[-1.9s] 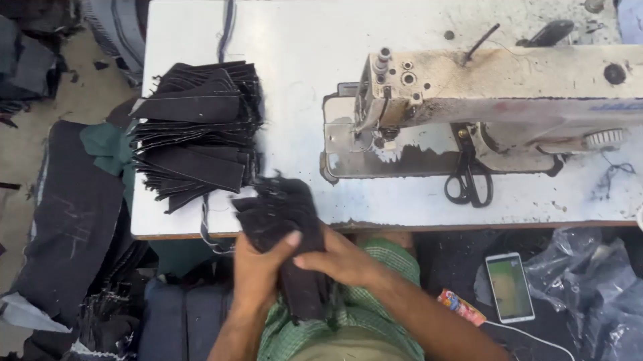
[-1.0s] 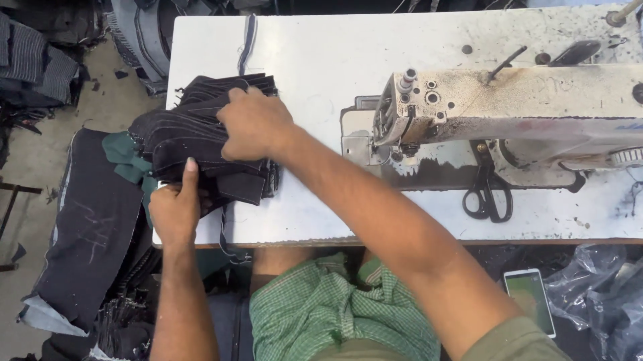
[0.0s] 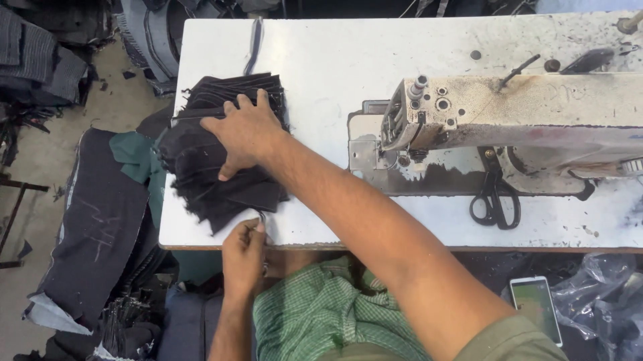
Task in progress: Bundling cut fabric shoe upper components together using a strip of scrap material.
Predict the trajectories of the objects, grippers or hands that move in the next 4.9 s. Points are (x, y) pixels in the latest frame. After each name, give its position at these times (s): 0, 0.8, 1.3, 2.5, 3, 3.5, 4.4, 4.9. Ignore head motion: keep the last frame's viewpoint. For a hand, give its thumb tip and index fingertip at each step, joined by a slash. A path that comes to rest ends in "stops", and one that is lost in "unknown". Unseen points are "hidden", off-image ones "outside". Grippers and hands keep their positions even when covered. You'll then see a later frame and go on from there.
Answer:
large bundle of black fabric pieces: (226, 150) (242, 150) (238, 157) (251, 166) (254, 149) (251, 154) (252, 161) (252, 161)
blue-grey scrap fabric strip: (254, 50) (250, 45) (249, 51) (304, 71) (317, 85) (247, 83) (210, 131) (307, 142)
left hand: (261, 226)/(265, 224) (253, 214)/(256, 211) (235, 211)/(236, 211) (241, 191)/(201, 193) (227, 146)/(214, 139) (221, 126)/(192, 139) (177, 159)/(182, 143) (248, 88)/(247, 73)
right hand: (226, 184)/(206, 123) (207, 159)/(217, 112) (231, 126)/(244, 98) (297, 86)/(292, 86) (306, 102)/(308, 113) (234, 103)/(226, 105) (209, 135)/(206, 135) (219, 148)/(229, 150)

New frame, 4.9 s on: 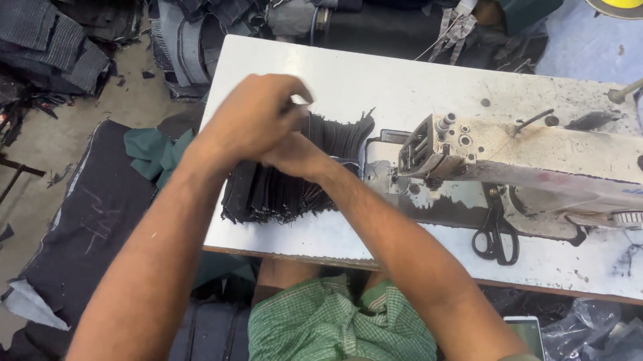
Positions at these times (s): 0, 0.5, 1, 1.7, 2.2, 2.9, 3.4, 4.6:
large bundle of black fabric pieces: (291, 175) (291, 168) (287, 168) (288, 162) (288, 162) (288, 162) (288, 162) (275, 171)
blue-grey scrap fabric strip: (337, 160) (271, 133) (253, 149) (267, 136) (273, 131) (286, 145) (281, 145) (263, 163)
left hand: (306, 104)/(304, 92) (256, 186)/(230, 166) (250, 168)/(223, 152) (260, 140)/(269, 130) (217, 118)/(221, 105) (147, 177)/(155, 190) (219, 142)/(218, 171) (187, 93)/(202, 92)
right hand: (255, 155)/(262, 158) (271, 115)/(258, 133) (265, 145)/(262, 150) (268, 128)/(279, 128) (290, 123)/(293, 125) (350, 121)/(347, 136) (345, 117)/(342, 126) (343, 209)/(342, 238)

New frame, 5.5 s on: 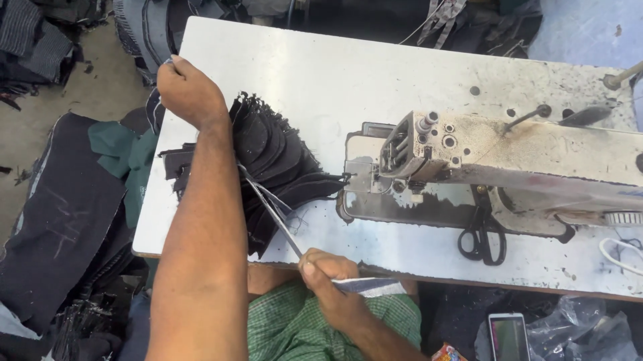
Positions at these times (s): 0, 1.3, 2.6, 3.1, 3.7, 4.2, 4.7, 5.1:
blue-grey scrap fabric strip: (251, 183) (261, 185) (266, 177) (259, 179) (257, 174) (263, 171) (260, 182) (266, 177)
left hand: (173, 58)/(190, 71) (190, 64)/(202, 78) (180, 75)/(195, 83) (180, 77)/(193, 82) (185, 93)/(220, 109) (182, 77)/(202, 74) (192, 80)/(214, 93) (191, 85)/(214, 91)
right hand: (305, 266)/(316, 286) (297, 197)/(302, 198) (270, 181)/(286, 172) (284, 163)/(276, 176) (277, 163)/(275, 178) (271, 165)/(272, 180) (276, 184)/(273, 196) (287, 179)/(281, 189)

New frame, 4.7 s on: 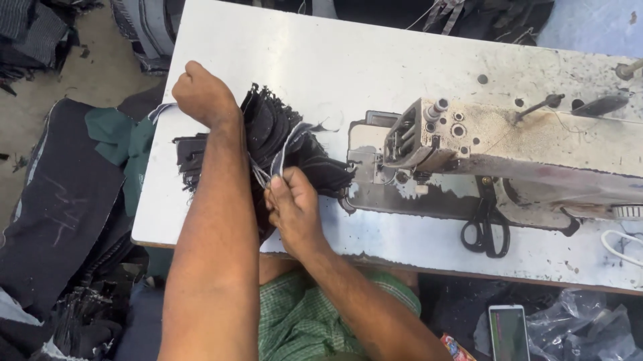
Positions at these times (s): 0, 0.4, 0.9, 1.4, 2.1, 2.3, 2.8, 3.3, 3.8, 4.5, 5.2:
large bundle of black fabric pieces: (259, 158) (266, 160) (266, 160) (261, 166) (258, 192) stops
blue-grey scrap fabric strip: (261, 175) (268, 170) (270, 175) (258, 153) (266, 170) (291, 122) (252, 166) (263, 167) (257, 157) (251, 151) (270, 155)
left hand: (191, 69)/(214, 83) (189, 74)/(213, 81) (181, 85)/(204, 89) (172, 92)/(190, 92) (295, 116)/(275, 127) (276, 144)/(272, 125) (230, 195)/(219, 204) (251, 168)/(255, 166) (254, 133)/(255, 154) (229, 122)/(227, 129) (244, 119)/(237, 129)
right hand: (277, 178)/(275, 191) (289, 173)/(283, 183) (286, 173)/(283, 170) (264, 139)/(265, 145) (250, 151)/(253, 161) (254, 146)/(255, 157) (255, 151)/(247, 154) (250, 171)/(252, 163) (249, 147)/(260, 147) (256, 169)/(269, 175) (306, 162)/(285, 194)

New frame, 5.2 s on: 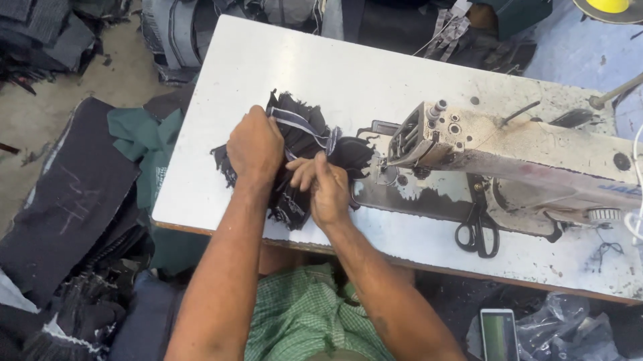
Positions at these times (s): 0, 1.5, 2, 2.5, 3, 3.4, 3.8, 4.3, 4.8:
large bundle of black fabric pieces: (289, 162) (297, 168) (296, 163) (303, 168) (295, 175) stops
blue-grey scrap fabric strip: (291, 148) (292, 157) (291, 152) (301, 160) (291, 164) (295, 161) (295, 157) (295, 157) (291, 155)
left hand: (271, 117)/(263, 125) (278, 153)/(261, 156) (278, 149)/(265, 144) (292, 158)/(266, 127) (261, 150)/(251, 140) (283, 142)/(264, 155) (272, 140)/(280, 119) (292, 122)/(288, 115) (305, 134)/(314, 121)
right hand: (324, 154)/(302, 183) (323, 173)/(315, 172) (318, 166)/(319, 179) (333, 164)/(345, 157) (342, 180)/(348, 176) (334, 191)/(340, 182) (306, 181)/(313, 163) (306, 185)/(309, 161) (307, 184)/(307, 161)

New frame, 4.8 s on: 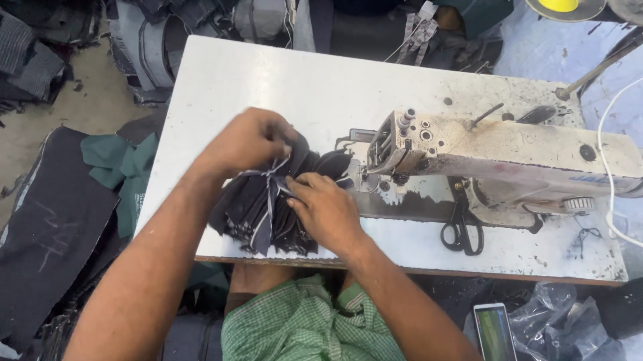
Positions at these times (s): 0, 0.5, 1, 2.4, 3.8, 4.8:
large bundle of black fabric pieces: (276, 191) (277, 185) (277, 182) (266, 183) (265, 175) (292, 178)
blue-grey scrap fabric strip: (272, 174) (269, 172) (267, 168) (262, 170) (258, 159) (288, 170)
left hand: (285, 153)/(292, 138) (263, 152)/(260, 155) (264, 150)/(256, 152) (145, 70)/(160, 91) (171, 117)/(148, 108) (170, 253)/(174, 242)
right hand: (291, 203)/(289, 180) (289, 198)/(280, 162) (291, 200)/(277, 167) (287, 196)/(278, 172) (323, 220)/(317, 229) (340, 213)/(343, 210)

